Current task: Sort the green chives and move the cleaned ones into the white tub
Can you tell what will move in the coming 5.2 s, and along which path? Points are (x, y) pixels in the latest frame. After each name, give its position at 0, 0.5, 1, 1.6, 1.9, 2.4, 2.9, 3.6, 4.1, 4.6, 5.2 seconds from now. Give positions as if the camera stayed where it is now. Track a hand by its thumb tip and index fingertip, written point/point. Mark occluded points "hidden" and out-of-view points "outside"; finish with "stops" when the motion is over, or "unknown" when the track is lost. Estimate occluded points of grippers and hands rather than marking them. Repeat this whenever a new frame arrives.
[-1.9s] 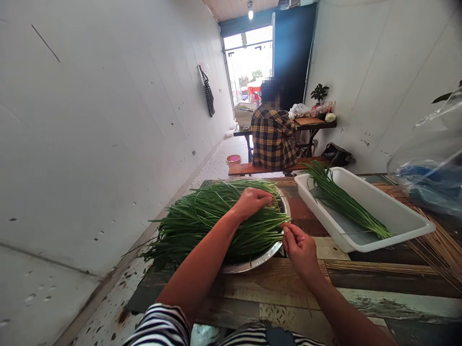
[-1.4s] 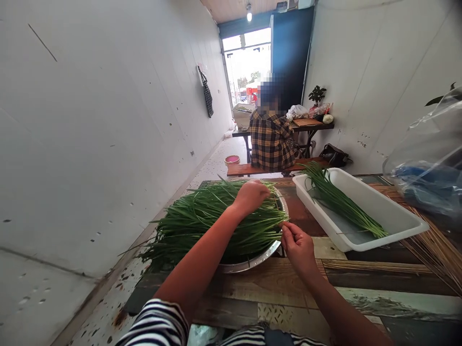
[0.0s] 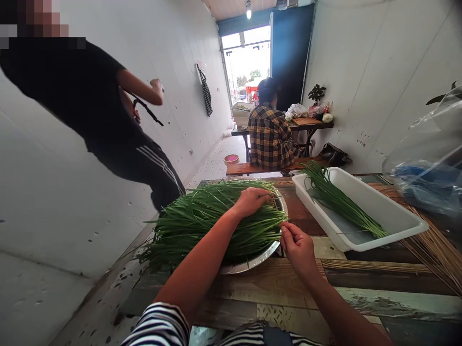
left hand: (269, 197)/(274, 196) (270, 196)/(273, 195) (270, 197)/(274, 196) (270, 196)/(275, 197) (270, 196)/(274, 198) (270, 196)/(273, 201) (271, 198)/(274, 202) (272, 207)/(278, 208) (277, 208)/(280, 210) (265, 203)/(265, 200) (264, 194)/(268, 194)

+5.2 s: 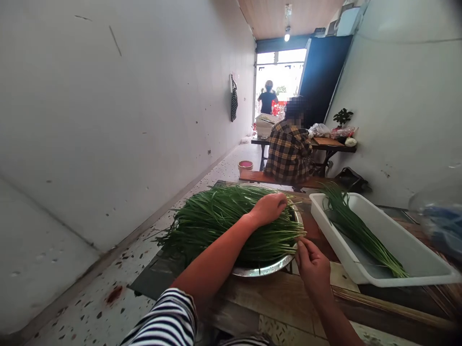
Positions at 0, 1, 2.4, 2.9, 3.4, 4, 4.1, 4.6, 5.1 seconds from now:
left hand: (283, 205)/(287, 206) (289, 208)/(291, 210) (288, 207)/(291, 210) (288, 207)/(291, 208) (290, 219)/(295, 220) (277, 211)/(277, 207) (277, 210)/(276, 206) (281, 203)/(283, 203) (288, 205)/(288, 206)

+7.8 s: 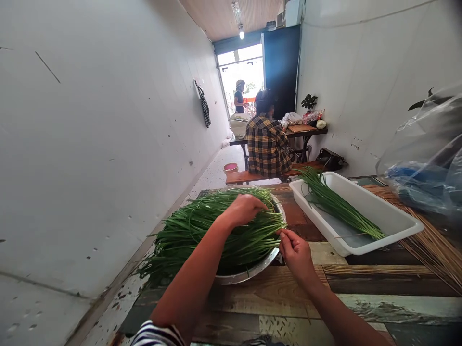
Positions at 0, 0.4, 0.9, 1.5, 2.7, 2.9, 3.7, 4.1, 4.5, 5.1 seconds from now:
left hand: (263, 206)/(269, 206) (270, 201)/(271, 203) (268, 202)/(271, 202) (270, 202)/(272, 204) (270, 202)/(272, 204) (270, 202)/(272, 204) (271, 211)/(278, 213) (262, 195)/(263, 197) (263, 196)/(265, 198) (269, 202)/(271, 202)

